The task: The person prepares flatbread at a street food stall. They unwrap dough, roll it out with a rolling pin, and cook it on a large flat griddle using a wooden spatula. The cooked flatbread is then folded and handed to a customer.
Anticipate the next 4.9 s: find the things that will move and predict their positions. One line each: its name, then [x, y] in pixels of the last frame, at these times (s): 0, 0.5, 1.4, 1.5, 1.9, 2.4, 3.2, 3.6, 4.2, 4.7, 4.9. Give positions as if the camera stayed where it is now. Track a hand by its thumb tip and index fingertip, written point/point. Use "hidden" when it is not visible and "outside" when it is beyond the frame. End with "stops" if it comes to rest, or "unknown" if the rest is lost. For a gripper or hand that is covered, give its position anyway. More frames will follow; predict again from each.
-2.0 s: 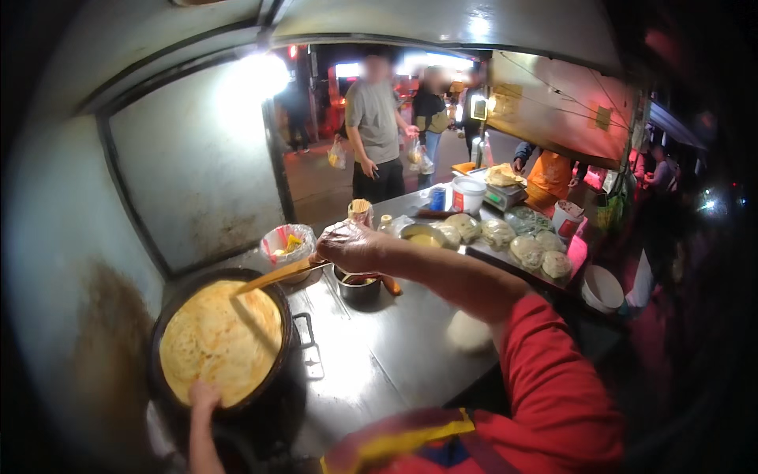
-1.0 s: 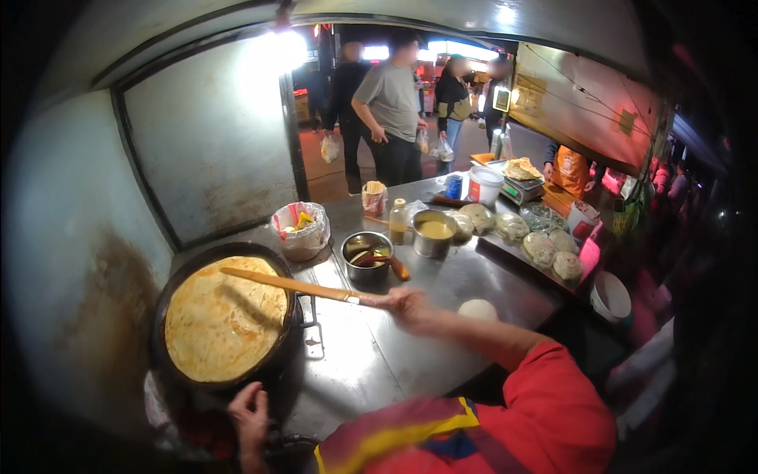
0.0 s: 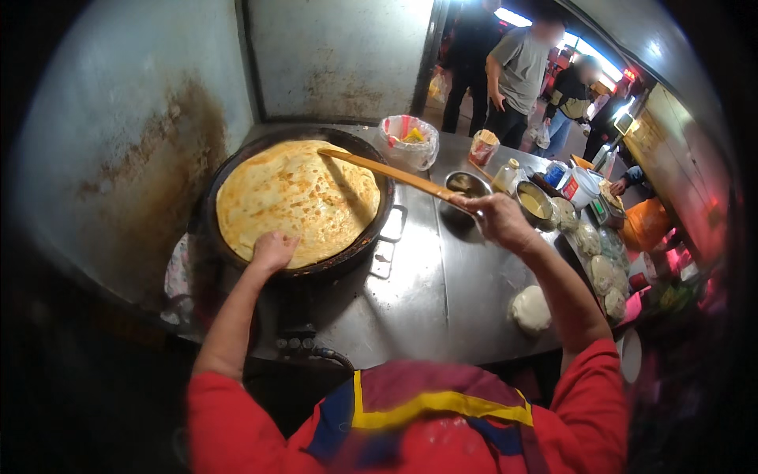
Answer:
long wooden spatula: [397, 175] [360, 219] [354, 238] stops
large golden flatbread: [298, 204] [306, 190] stops
smooth white dough ball: [532, 309] [532, 309] [532, 309] [532, 309] [532, 309] [532, 309] [525, 306] [524, 314] [563, 303] [576, 299] [576, 299]
clear plastic wrap: hidden hidden hidden hidden hidden hidden hidden hidden hidden [606, 356] [592, 368]
left hand: [298, 238]/[285, 243] [420, 349]/[422, 334] [486, 319]/[486, 291] [491, 314]/[489, 287] [490, 316]/[488, 290] [477, 270]/[466, 254] [512, 310]/[502, 293] [494, 313]/[476, 312] [557, 285]/[552, 288] [518, 301]/[506, 293] [516, 308]/[505, 302]
right hand: [472, 210]/[458, 197] [407, 293]/[406, 263] [506, 285]/[508, 266] [491, 262]/[494, 236] [458, 234]/[457, 228] [472, 238]/[476, 219] [522, 310]/[521, 294] [537, 301]/[537, 297] [564, 284]/[552, 290] [605, 359]/[605, 361] [587, 374]/[586, 376]

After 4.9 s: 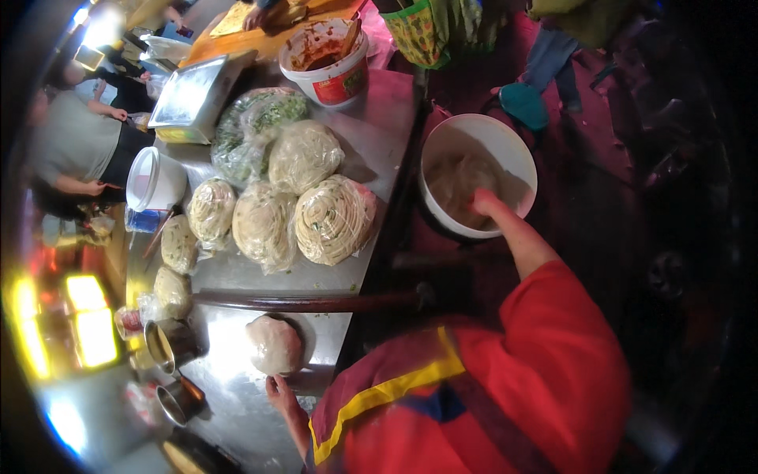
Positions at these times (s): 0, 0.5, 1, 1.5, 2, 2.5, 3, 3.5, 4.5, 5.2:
smooth white dough ball: [274, 345] [274, 345] [274, 345] [274, 345] [274, 345] [274, 345] [282, 336] [288, 347] [253, 380] [269, 356]
clear plastic wrap: [464, 184] [467, 177] [261, 344] [256, 381] [255, 403] [269, 349] [282, 340] [288, 350] [253, 380] [270, 356]
left hand: [277, 375]/[272, 372] [278, 389]/[264, 386] [289, 372]/[233, 352] [245, 428]/[241, 421] [193, 400]/[200, 402] [293, 377]/[251, 347] [287, 341]/[261, 336] [268, 337]/[283, 340] [286, 374]/[228, 378] [271, 359]/[273, 337]
right hand: [466, 202]/[469, 199] [478, 160]/[475, 161] [312, 378]/[298, 367] [251, 284]/[247, 281] [257, 359]/[289, 383] [301, 330]/[253, 331] [294, 345]/[273, 305] [260, 349]/[270, 328] [245, 360]/[251, 361] [253, 323]/[255, 315]

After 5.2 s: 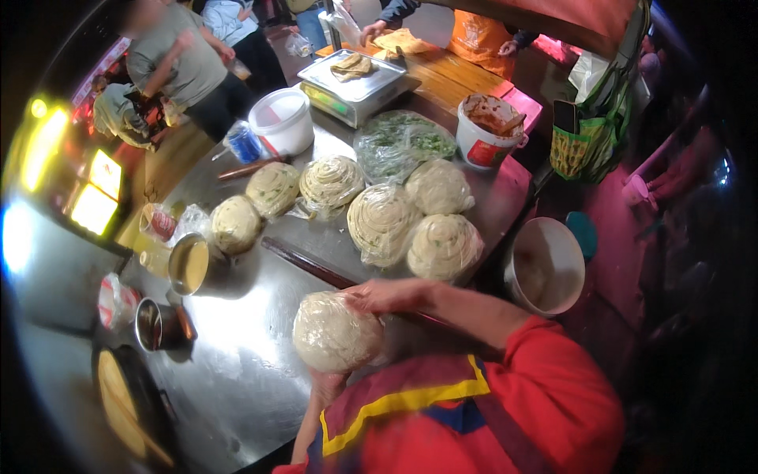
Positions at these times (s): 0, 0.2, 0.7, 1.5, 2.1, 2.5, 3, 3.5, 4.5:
smooth white dough ball: [338, 332] [344, 326] [330, 349] [346, 314] [440, 185] [434, 183] stops
clear plastic wrap: [338, 332] [343, 327] [331, 351] [345, 314] [440, 185] [434, 183] stops
plastic-wrapped dough ball: [439, 188] [439, 188] [434, 184] [490, 208] stops
left hand: [328, 336]/[337, 319] [331, 338]/[339, 322] [327, 358]/[331, 343] [360, 313]/[363, 295] [351, 292]/[353, 284] [289, 374]/[271, 366] [290, 390]/[264, 379] [287, 415]/[262, 406] [304, 414]/[274, 400]
right hand: [347, 292]/[338, 289] [439, 190]/[441, 189] [438, 176]/[432, 173] [469, 226]/[443, 223] [489, 175]/[473, 164] [454, 192]/[462, 178] [419, 227]/[426, 210] [399, 200]/[404, 202] [378, 217]/[374, 202]

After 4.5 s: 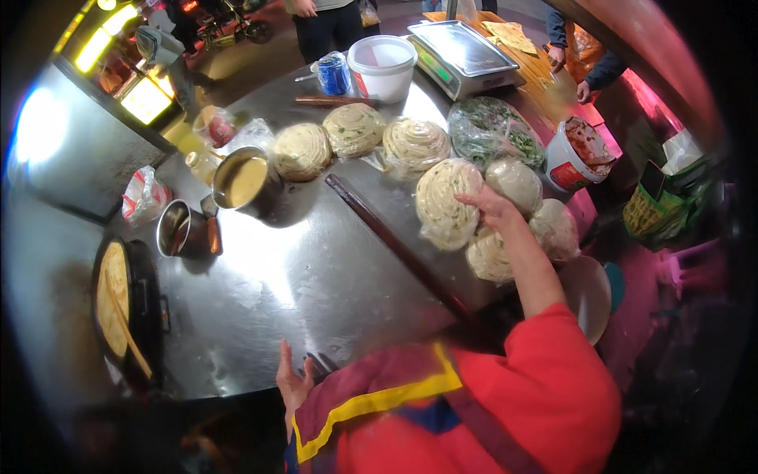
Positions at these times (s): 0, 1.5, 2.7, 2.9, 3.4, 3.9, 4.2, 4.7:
coiled scallion dough: [353, 129] [351, 121] [336, 315] [332, 328] [350, 306] [359, 294] [362, 292] [356, 298]
clear plastic wrap: [353, 129] [348, 120] [327, 326] [344, 352] [331, 318] [354, 294] [356, 296] [341, 309]
left hand: [307, 361]/[282, 339] [296, 327]/[276, 304] [355, 348]/[358, 320] [362, 354]/[357, 343] [298, 330]/[277, 299] [339, 291]/[334, 263] [322, 295]/[317, 272] [330, 333]/[326, 310]
right hand: [454, 195]/[452, 178] [354, 117]/[354, 115] [347, 322]/[354, 329] [419, 350]/[415, 354] [381, 308]/[411, 300] [408, 271]/[416, 267] [405, 266]/[409, 262] [400, 277]/[405, 272]

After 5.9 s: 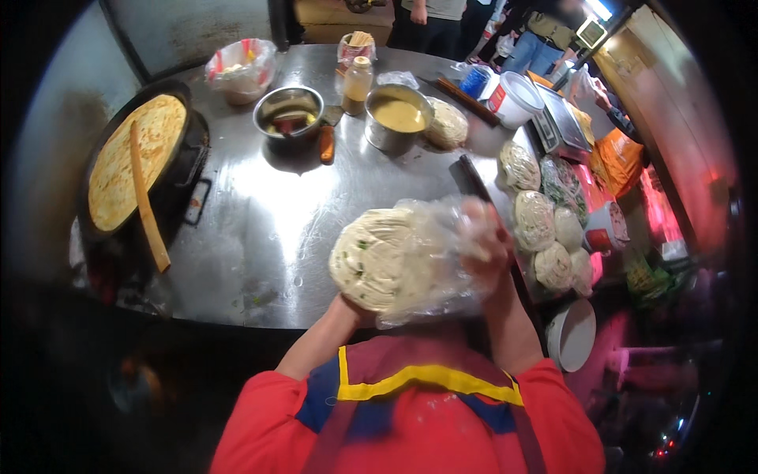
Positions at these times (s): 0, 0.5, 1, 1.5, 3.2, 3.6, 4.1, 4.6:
coiled scallion dough: [379, 260] [374, 242] [374, 242] [374, 242] [385, 246] [380, 247] [371, 247] [388, 241]
clear plastic wrap: [441, 258] [455, 257] [580, 275] hidden hidden hidden hidden hidden
left hand: [396, 225]/[411, 222] [286, 240]/[296, 242] [296, 266]/[296, 263] [304, 274]/[284, 252] [373, 220]/[365, 203] [368, 237]/[355, 208] [371, 231]/[363, 222] [388, 230]/[387, 211]
right hand: [490, 212]/[482, 216] [502, 230]/[504, 236] [588, 282]/[605, 283] [551, 274]/[557, 266] [430, 215]/[434, 198] [399, 227]/[403, 210] [381, 247]/[386, 237] [413, 240]/[417, 225]

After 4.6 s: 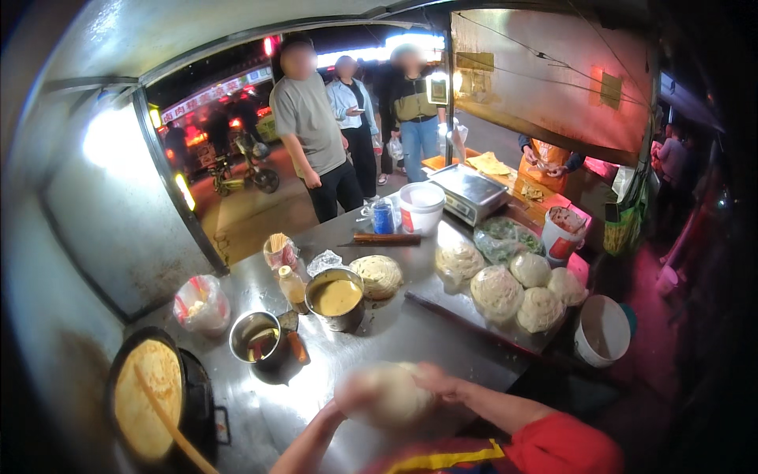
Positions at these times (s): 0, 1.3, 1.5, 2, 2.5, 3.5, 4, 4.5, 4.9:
coiled scallion dough: [391, 395] [405, 387] [402, 387] [401, 391] [409, 405] [399, 375] [397, 379] stops
left hand: [382, 389]/[375, 374] [410, 392]/[397, 371] [409, 397]/[395, 377] [384, 384]/[362, 366] [399, 406]/[397, 395] [393, 369]/[384, 350] [396, 377]/[379, 358] [417, 388]/[394, 369] [404, 397]/[387, 377]
right hand: [407, 384]/[407, 369] [410, 389]/[400, 368] [410, 393]/[400, 372] [415, 374]/[423, 350] [416, 399]/[404, 386] [394, 362]/[392, 353] [405, 373]/[396, 356] [411, 391]/[398, 368] [403, 392]/[396, 368]

